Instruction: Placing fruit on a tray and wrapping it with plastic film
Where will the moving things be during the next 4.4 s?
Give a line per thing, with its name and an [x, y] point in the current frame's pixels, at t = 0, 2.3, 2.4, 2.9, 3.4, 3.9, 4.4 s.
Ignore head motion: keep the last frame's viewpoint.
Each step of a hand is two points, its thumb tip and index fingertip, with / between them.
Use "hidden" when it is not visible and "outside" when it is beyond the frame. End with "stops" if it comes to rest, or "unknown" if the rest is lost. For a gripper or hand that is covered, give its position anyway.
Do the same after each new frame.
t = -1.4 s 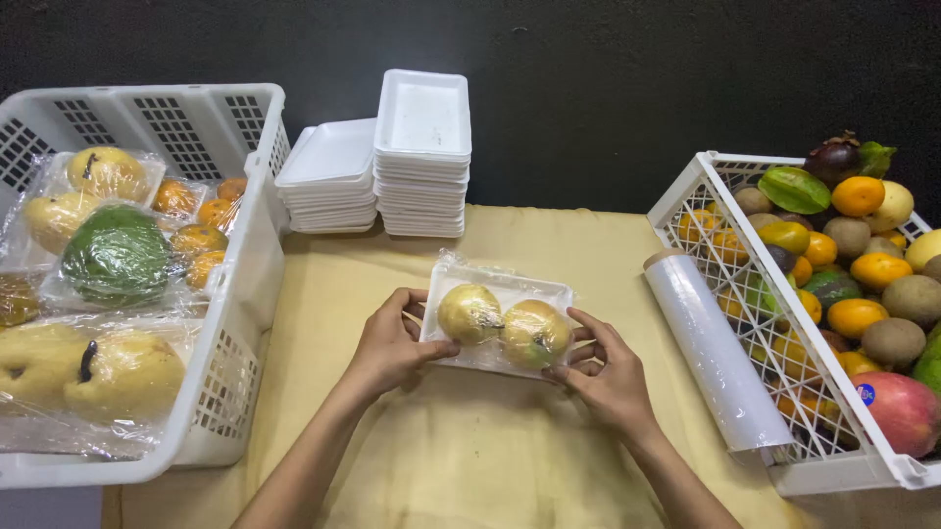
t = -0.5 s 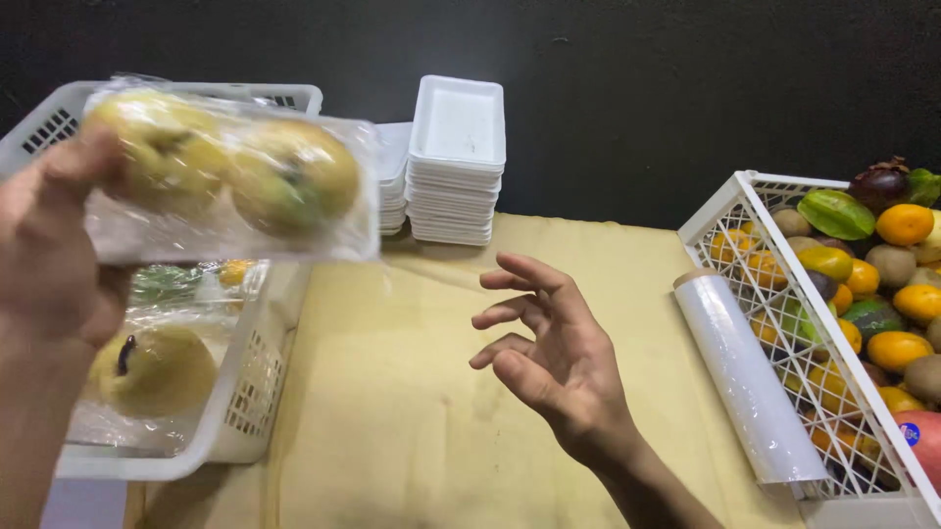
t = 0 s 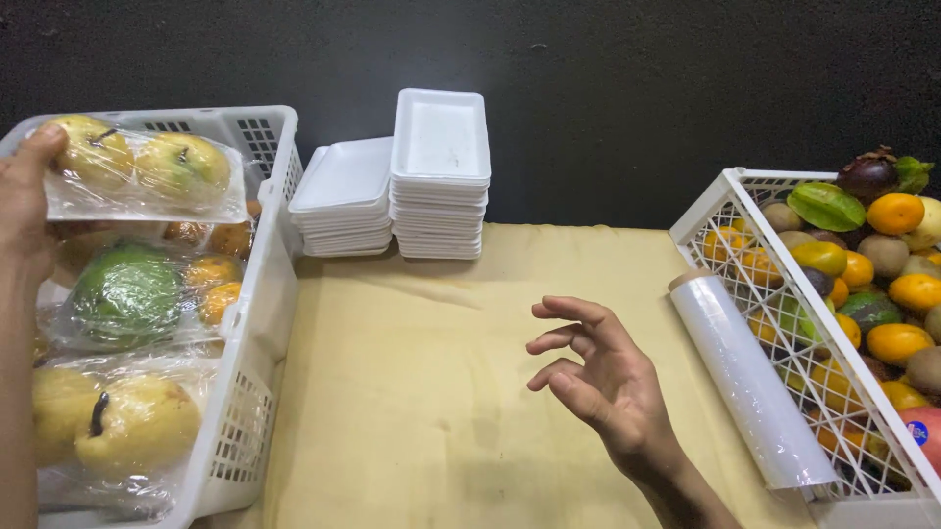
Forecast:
film-wrapped tray of two yellow pears: [143, 170] [187, 210] stops
white foam tray: [344, 173] [344, 173] [344, 173] [344, 173] [363, 161] [425, 138] [534, 389]
left hand: [59, 133]/[67, 146] [87, 189]/[55, 175] [89, 167]/[75, 161] [225, 171]/[218, 141] [330, 191]/[323, 195] [348, 143]/[355, 152] [449, 408]/[474, 398]
right hand: [555, 377]/[547, 307] [572, 365]/[560, 325] [570, 368]/[558, 328] [578, 358]/[565, 328] [616, 363]/[603, 330] [639, 364]/[628, 327] [587, 356]/[580, 325]

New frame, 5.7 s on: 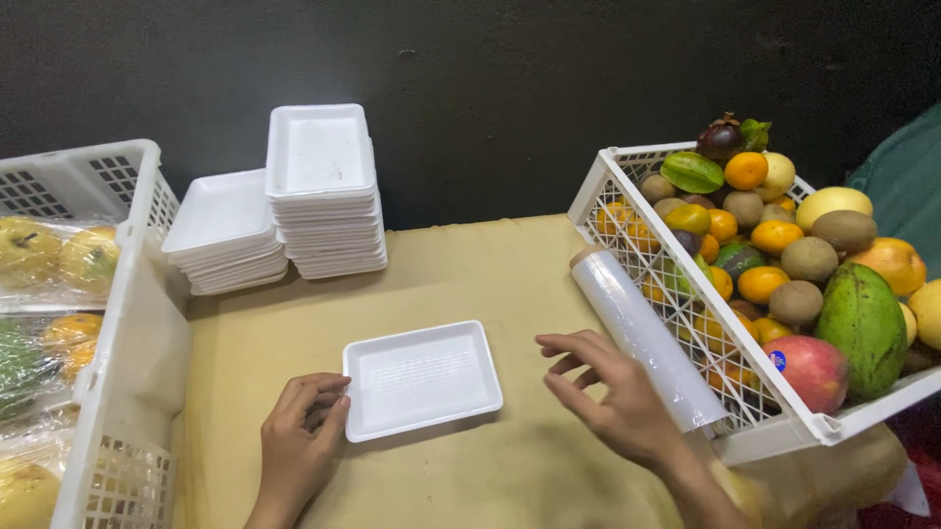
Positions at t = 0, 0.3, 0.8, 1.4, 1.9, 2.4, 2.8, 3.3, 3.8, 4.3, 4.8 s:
large green mango: [862, 329] [862, 329] [868, 313] [731, 302] [424, 344] [377, 385] [370, 391] [385, 388] [389, 387] [366, 409] [366, 409]
round brown sapodilla: [809, 260] [809, 260] [809, 260] [809, 260] [809, 260] [809, 260] [809, 260] [809, 260] [811, 260] [755, 207] [540, 297]
left hand: [343, 402]/[349, 389] [341, 403]/[348, 389] [331, 399]/[335, 383] [433, 383]/[423, 320] [433, 359]/[390, 283] [374, 388]/[345, 333] [369, 396]/[339, 346] [380, 390]/[350, 340] [387, 388]/[365, 341] [409, 325]/[381, 257] [545, 336]/[535, 254]
right hand: [553, 378]/[540, 343] [829, 289]/[837, 261] [831, 315]/[905, 277] [760, 284]/[782, 210] [458, 305]/[459, 258] [381, 355]/[388, 315] [373, 366]/[379, 327] [589, 313]/[583, 278] [791, 271]/[813, 241] [749, 229]/[762, 179] [555, 306]/[543, 248]

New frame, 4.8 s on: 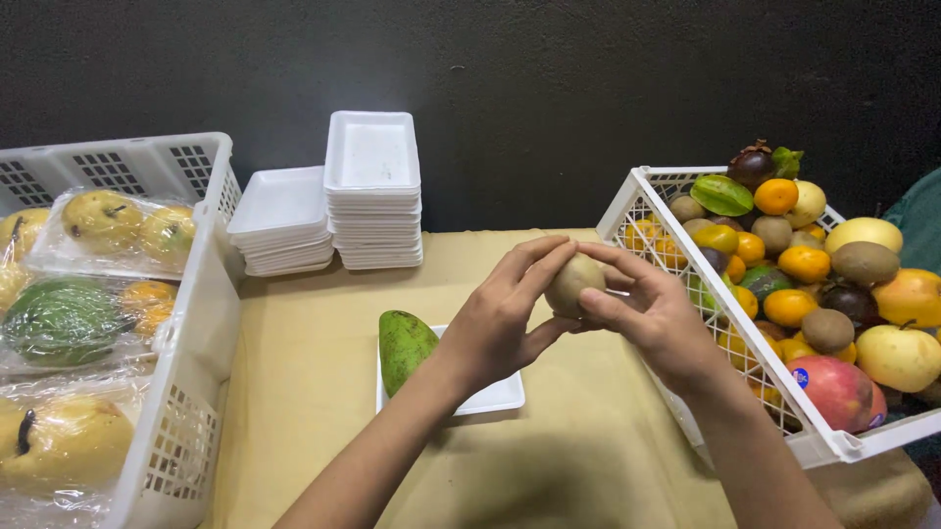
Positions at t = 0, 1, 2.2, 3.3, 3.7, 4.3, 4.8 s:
large green mango: [410, 356] [421, 376] [427, 378] [424, 376] [421, 375] [409, 367] [409, 367]
round brown sapodilla: [573, 284] [464, 336] stops
round brown sapodilla: [828, 329] [828, 329] [822, 336] [482, 379] stops
roll of plastic film: [676, 385] [676, 385] [676, 385] [676, 385] [676, 385] [639, 352] [630, 353]
left hand: [575, 320]/[572, 243] [453, 330]/[460, 315] [460, 336]/[461, 321] [463, 347]/[466, 330] [462, 346]/[465, 335] [471, 344]/[478, 322] [492, 358]/[500, 332]
right hand: [587, 293]/[578, 243] [460, 356]/[463, 318] [800, 312]/[827, 313] [481, 395]/[479, 365] [496, 380]/[497, 345] [648, 366]/[648, 335] [629, 362]/[647, 317]

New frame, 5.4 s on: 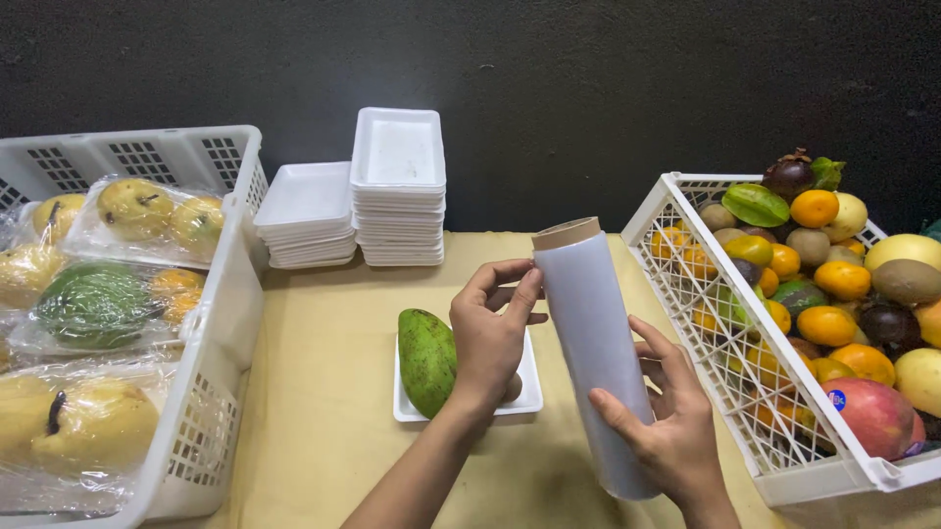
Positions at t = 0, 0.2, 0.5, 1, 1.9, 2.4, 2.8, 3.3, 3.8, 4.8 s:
roll of plastic film: [595, 359] [592, 359] [591, 352] [576, 343] [568, 327] [583, 317] [587, 327] [583, 352] [592, 350] [584, 342]
left hand: [537, 273]/[537, 267] [529, 270]/[528, 276] [516, 276]/[518, 285] [535, 317]/[516, 291] [531, 339]/[519, 321] [553, 373]/[542, 382] [537, 361]/[524, 364] [522, 339]/[541, 306] [474, 341]/[487, 297] [377, 335]/[374, 289]
right hand: [597, 392]/[633, 322] [586, 393]/[626, 323] [580, 384]/[627, 312] [566, 376]/[606, 305] [559, 357]/[601, 292] [572, 345]/[620, 284] [580, 337]/[592, 288] [586, 357]/[576, 303] [583, 366]/[572, 328] [582, 338]/[567, 317]

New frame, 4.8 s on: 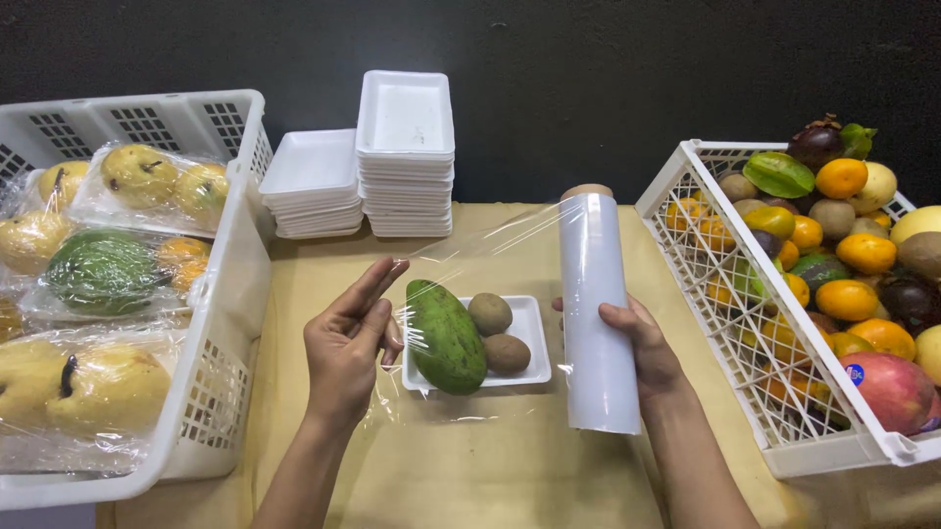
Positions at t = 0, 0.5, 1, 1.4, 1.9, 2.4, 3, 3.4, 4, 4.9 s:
left hand: [383, 303]/[380, 256] [451, 378]/[454, 381] [540, 406]/[547, 407] [527, 413]/[530, 418] [453, 368]/[424, 344] [421, 351]/[408, 358] [394, 328]/[410, 309] [457, 360]/[454, 300] [440, 335]/[455, 298] [389, 344]/[392, 300]
right hand: [594, 307]/[579, 287] [590, 297]/[571, 271] [599, 301]/[583, 274] [599, 297]/[603, 253] [604, 301]/[607, 257] [589, 305]/[602, 250] [586, 297]/[605, 242] [588, 296]/[612, 239] [592, 294]/[622, 228] [574, 278]/[594, 233]

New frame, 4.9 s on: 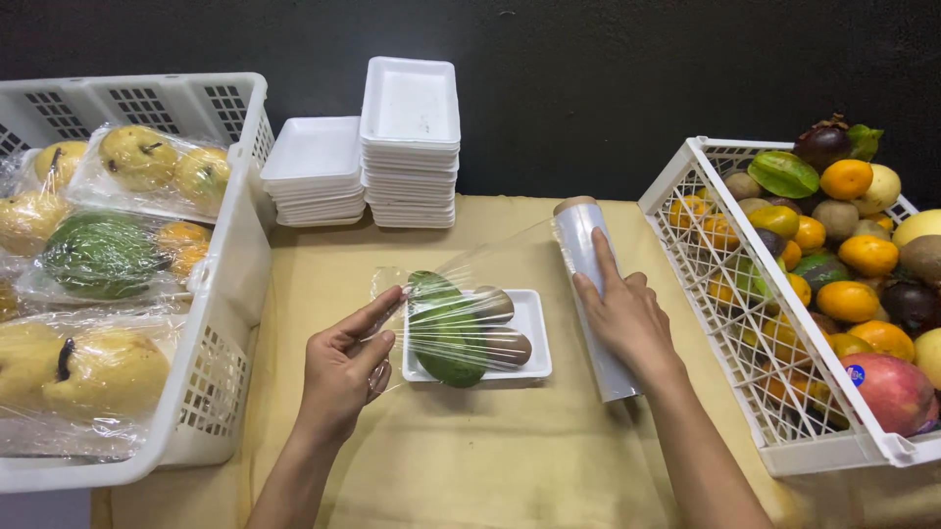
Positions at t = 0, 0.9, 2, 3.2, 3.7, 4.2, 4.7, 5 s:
roll of plastic film: [597, 300] [599, 313] [590, 321] [593, 321] [592, 320] [587, 317] stops
left hand: [393, 336]/[396, 291] [346, 349]/[335, 291] [337, 306]/[332, 289] [373, 265]/[377, 246] [362, 268]/[375, 264] [444, 284]/[412, 256] [463, 314]/[396, 292] [468, 325]/[404, 290]
right hand: [579, 274]/[600, 230] [587, 306]/[592, 270] [566, 324]/[574, 282] [567, 326]/[575, 282] [564, 327]/[573, 283] [567, 307]/[573, 258] [513, 324]/[541, 291] [523, 330]/[544, 289]

